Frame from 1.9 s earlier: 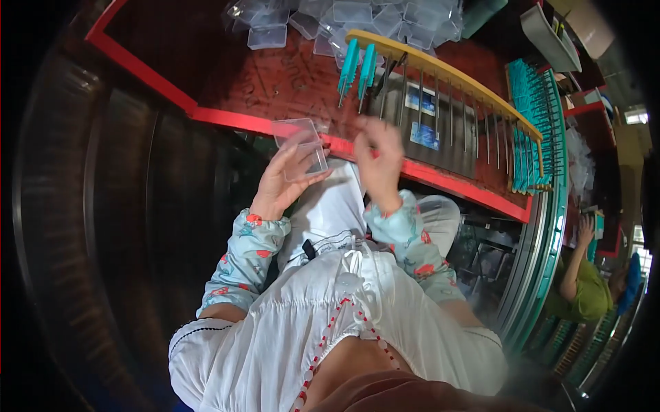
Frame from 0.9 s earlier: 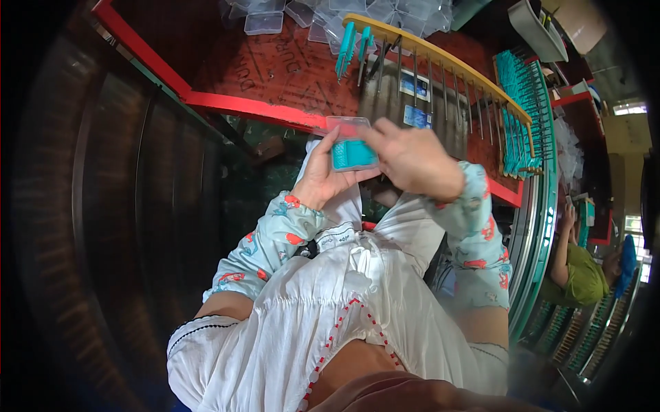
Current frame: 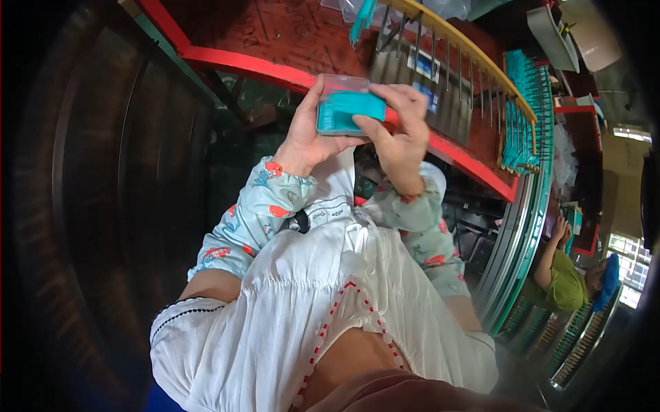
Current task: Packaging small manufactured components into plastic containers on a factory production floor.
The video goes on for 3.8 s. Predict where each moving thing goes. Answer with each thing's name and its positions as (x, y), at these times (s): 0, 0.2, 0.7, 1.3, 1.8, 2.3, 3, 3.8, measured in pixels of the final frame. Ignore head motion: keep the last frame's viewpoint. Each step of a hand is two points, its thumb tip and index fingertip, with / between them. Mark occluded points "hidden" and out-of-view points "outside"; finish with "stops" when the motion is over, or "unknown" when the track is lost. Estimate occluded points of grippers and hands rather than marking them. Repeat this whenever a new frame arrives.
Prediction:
clear hinged plastic box: (343, 107) (347, 111) (390, 146) (425, 170) (517, 284) hidden hidden hidden
bunch of teal floss picks: (336, 123) (341, 126) (392, 147) (429, 173) (518, 284) hidden hidden hidden
bunch of teal floss picks: (356, 105) (342, 120) (391, 143) (429, 171) (518, 284) hidden hidden hidden
handful of clear plastic boxes: hidden hidden hidden hidden hidden hidden outside (294, 23)
left hand: (314, 76)/(357, 86) (316, 82)/(360, 93) (366, 103)/(402, 133) (429, 158)/(424, 154) (438, 191)/(433, 190) (409, 167)/(407, 169) (339, 7)/outside (276, 80)/(269, 58)
right hand: (354, 117)/(367, 87) (355, 136)/(358, 105) (398, 165)/(403, 153) (430, 171)/(431, 159) (515, 279)/(524, 288) (491, 192)/(492, 188) (360, 114)/(355, 104) (315, 97)/(317, 85)

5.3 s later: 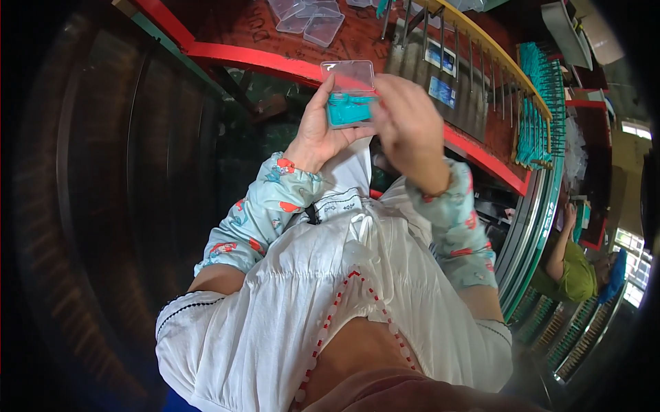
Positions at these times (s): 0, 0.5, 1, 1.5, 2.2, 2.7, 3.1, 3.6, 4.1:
clear hinged plastic box: (350, 95) (351, 96) (338, 85) (356, 91) (382, 130) (406, 147) (413, 157) (533, 259) (546, 239)
bunch of teal floss picks: (350, 109) (349, 112) (339, 100) (348, 110) (392, 131) (423, 151) (433, 162) (537, 260) hidden
bunch of teal floss picks: (383, 7) (383, 7) outside (362, 95) (382, 124) (405, 146) (410, 158) (534, 259) hidden
left hand: (328, 74)/(367, 83) (325, 76)/(361, 80) (306, 65)/(358, 76) (324, 64)/(366, 75) (351, 82)/(392, 111) (406, 143)/(402, 134) (409, 138)/(410, 143) (474, 193)/(470, 183) (527, 97)/(531, 80)
right hand: (376, 113)/(377, 85) (348, 134)/(354, 88) (387, 9)/outside (354, 112)/(371, 78) (387, 155)/(392, 138) (412, 151)/(417, 140) (421, 148)/(420, 144) (531, 255)/(537, 263) (548, 233)/(552, 234)

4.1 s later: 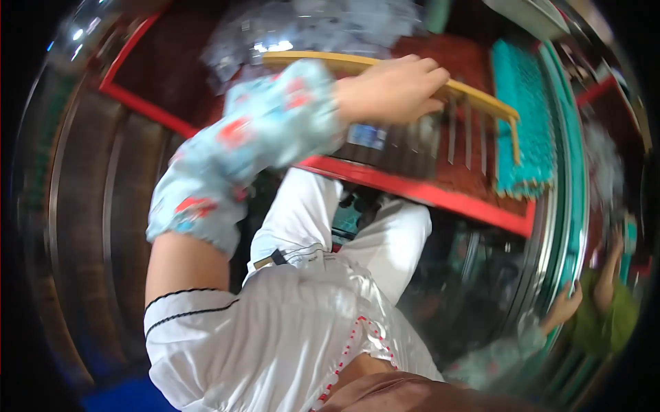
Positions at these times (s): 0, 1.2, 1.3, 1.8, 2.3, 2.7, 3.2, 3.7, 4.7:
wooden rack with mostly bare metal pins: (402, 76) (45, 121) hidden hidden hidden hidden hidden hidden hidden
wooden pin rack full of teal floss picks: (506, 118) (506, 118) (506, 118) (506, 118) (510, 125) (497, 131) (526, 188) (447, 200) (398, 65)

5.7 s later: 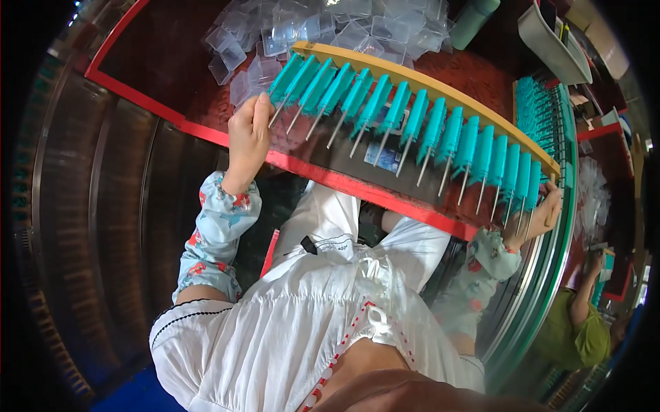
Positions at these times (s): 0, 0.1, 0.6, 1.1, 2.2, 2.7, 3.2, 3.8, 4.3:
clear hinged plastic box: hidden hidden hidden hidden hidden hidden (409, 237) (420, 212) (456, 226)
wooden pin rack full of teal floss picks: (428, 103) (429, 110) (442, 118) (440, 122) (422, 115) stops
bunch of teal floss picks: hidden hidden hidden hidden (508, 178) (508, 178) (508, 178) (509, 183) (456, 240)
left hand: (263, 100)/(267, 116) (261, 103)/(264, 120) (260, 97)/(257, 118) (266, 94)/(261, 104) outside outside (400, 246)/(396, 211) (421, 218)/(426, 212) (470, 213)/(470, 230)
right hand: (558, 191)/(548, 180) (555, 182)/(547, 172) (538, 176)/(528, 168) (532, 183)/(523, 172) (465, 207)/(467, 203) (466, 209)/(468, 204) (405, 254)/(418, 226) (494, 179)/(502, 173) (458, 248)/(464, 232)

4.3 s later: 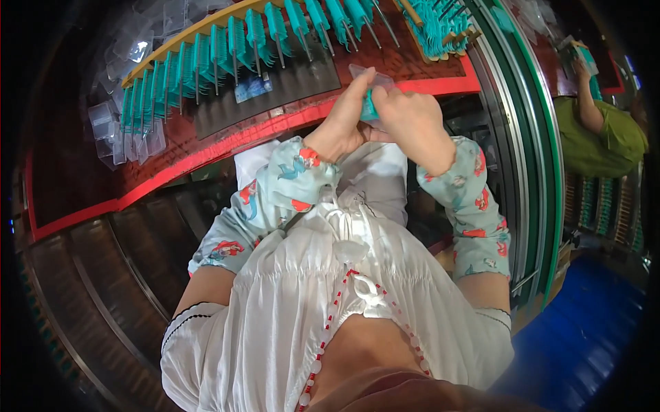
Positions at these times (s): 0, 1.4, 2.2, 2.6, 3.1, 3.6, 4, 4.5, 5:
clear hinged plastic box: (370, 95) (353, 114) (329, 131) (314, 141) (336, 160) (500, 136) (549, 141) hidden hidden
clear hinged plastic box: hidden hidden hidden hidden hidden hidden hidden (198, 148) (294, 137)
bunch of teal floss picks: (369, 106) (354, 127) (324, 145) (301, 144) (329, 163) (504, 136) (548, 142) hidden hidden
left hand: (370, 71)/(391, 88) (322, 88)/(366, 92) (298, 108)/(339, 115) (287, 117)/(321, 120) (331, 151)/(334, 140) (396, 139)/(403, 139) (249, 146)/(242, 143) (206, 172)/(201, 171) (276, 129)/(310, 129)
right hand: (392, 115)/(384, 95) (369, 129)/(366, 99) (346, 109)/(352, 91) (327, 164)/(327, 148) (337, 159)/(345, 142) (499, 136)/(509, 129) (546, 137)/(558, 140) (247, 172)/(228, 153) (346, 76)/(352, 60)

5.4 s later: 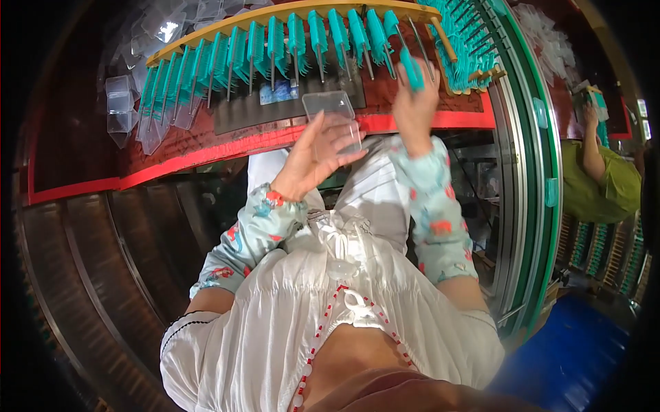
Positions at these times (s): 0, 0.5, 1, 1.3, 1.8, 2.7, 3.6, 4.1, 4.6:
clear hinged plastic box: (333, 124) (378, 127) (335, 127) (354, 126) (378, 151) (387, 172) (418, 190) (548, 204) hidden
bunch of teal floss picks: (411, 71) (374, 144) (331, 142) (351, 144) (378, 174) (393, 178) (437, 198) (550, 204) hidden
bunch of teal floss picks: (391, 23) (391, 23) (397, 38) (404, 101) (377, 162) (389, 172) (425, 191) (549, 204) hidden
left hand: (320, 112)/(351, 119) (368, 104)/(395, 120) (317, 108)/(358, 115) (340, 100)/(374, 114) (355, 119)/(394, 138) (386, 181)/(376, 150) (408, 167)/(411, 169) (393, 180)/(395, 176) (200, 122)/(183, 115)
right hand: (404, 72)/(404, 63) (403, 154)/(396, 131) (405, 43)/(409, 20) (406, 112)/(411, 82) (393, 157)/(409, 127) (393, 176)/(396, 160) (422, 207)/(428, 177) (547, 208)/(554, 211) (493, 143)/(495, 135)

